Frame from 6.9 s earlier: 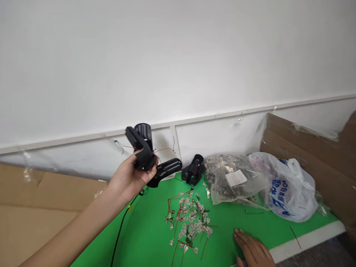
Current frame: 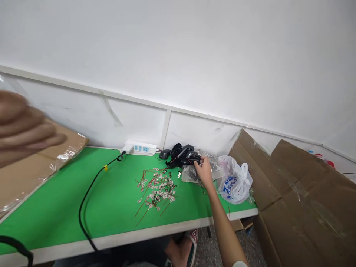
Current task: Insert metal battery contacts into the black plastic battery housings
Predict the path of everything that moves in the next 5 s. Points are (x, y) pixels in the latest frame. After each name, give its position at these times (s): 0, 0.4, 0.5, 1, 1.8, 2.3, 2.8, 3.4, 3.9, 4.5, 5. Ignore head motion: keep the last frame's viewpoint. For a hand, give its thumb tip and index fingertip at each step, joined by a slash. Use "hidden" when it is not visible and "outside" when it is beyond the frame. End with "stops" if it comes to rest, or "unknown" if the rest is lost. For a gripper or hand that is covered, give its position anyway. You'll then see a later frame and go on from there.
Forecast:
black plastic battery housing: (191, 157) (181, 167) (182, 168) (163, 165) (145, 164) (143, 164) (144, 165) (139, 163) (137, 163) (136, 164) (139, 164)
black plastic battery housing: (196, 159) (191, 165) (192, 167) (188, 175) stops
right hand: (196, 162)/(199, 159) (191, 163)/(191, 162) (192, 166)/(192, 164) (162, 184)/(156, 177) (159, 173)/(154, 171) (158, 179)/(155, 177) (158, 177)/(156, 178) (151, 183)/(151, 183) (152, 185)/(152, 183) (150, 182)/(149, 183) (148, 180)/(146, 181)

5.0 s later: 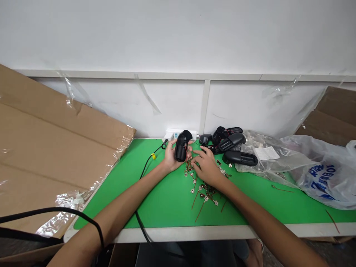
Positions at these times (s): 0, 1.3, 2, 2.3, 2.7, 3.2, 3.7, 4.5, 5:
black plastic battery housing: (182, 145) (192, 157) (199, 154) (199, 159) (198, 158) (200, 159) (199, 157) (197, 167) (198, 169)
left hand: (178, 139)/(191, 142) (191, 150)/(197, 152) (195, 156)/(195, 142) (197, 169)/(199, 147) (199, 171)/(200, 147) (202, 173)/(204, 150) (202, 169)/(204, 148) (199, 167)/(201, 153) (201, 169)/(202, 162)
right hand: (194, 163)/(192, 164) (196, 161)/(195, 161) (203, 153)/(203, 156) (200, 158)/(199, 157) (198, 158)/(197, 160) (201, 158)/(201, 160) (201, 157)/(202, 159) (203, 168)/(201, 151) (202, 169)/(200, 156)

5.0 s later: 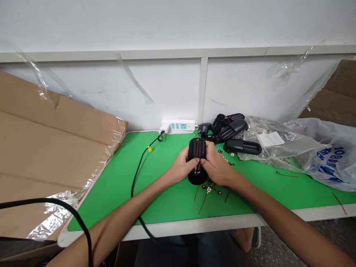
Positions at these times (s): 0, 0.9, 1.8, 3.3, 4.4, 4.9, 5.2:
black plastic battery housing: (197, 160) (197, 164) (188, 148) (186, 157) (194, 152) (195, 153) (196, 157)
metal battery contact with red wire: (198, 154) (199, 156) (195, 148) (187, 161) (195, 163) hidden hidden
left hand: (201, 160)/(201, 152) (203, 165)/(198, 162) (192, 154)/(191, 139) (187, 147)/(186, 141) (197, 149)/(200, 142) (200, 151)/(197, 144) (201, 162)/(198, 150)
right hand: (202, 160)/(198, 146) (201, 164)/(198, 153) (199, 151)/(198, 155) (203, 144)/(195, 152) (200, 154)/(194, 149) (203, 155)/(195, 147) (201, 161)/(192, 152)

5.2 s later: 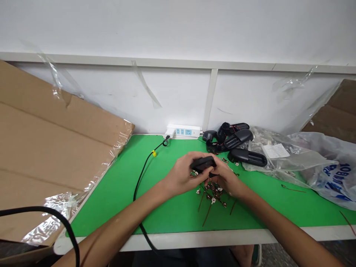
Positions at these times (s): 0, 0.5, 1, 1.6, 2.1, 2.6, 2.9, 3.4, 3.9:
black plastic battery housing: (204, 165) (225, 177) (219, 153) (213, 175) (215, 174) (234, 143) (211, 155) (191, 139) (191, 141)
left hand: (209, 170)/(207, 158) (214, 188)/(213, 173) (196, 157)/(204, 169) (211, 177)/(216, 160) (208, 174)/(220, 164) (204, 158)/(209, 152) (202, 152)/(205, 167) (194, 148)/(193, 150) (188, 146)/(192, 155)
right hand: (209, 169)/(199, 159) (225, 162)/(217, 158) (225, 153)/(221, 145) (211, 167)/(207, 160) (211, 168)/(206, 163) (234, 144)/(233, 136) (220, 155)/(221, 141) (220, 183)/(214, 182) (212, 164)/(211, 165)

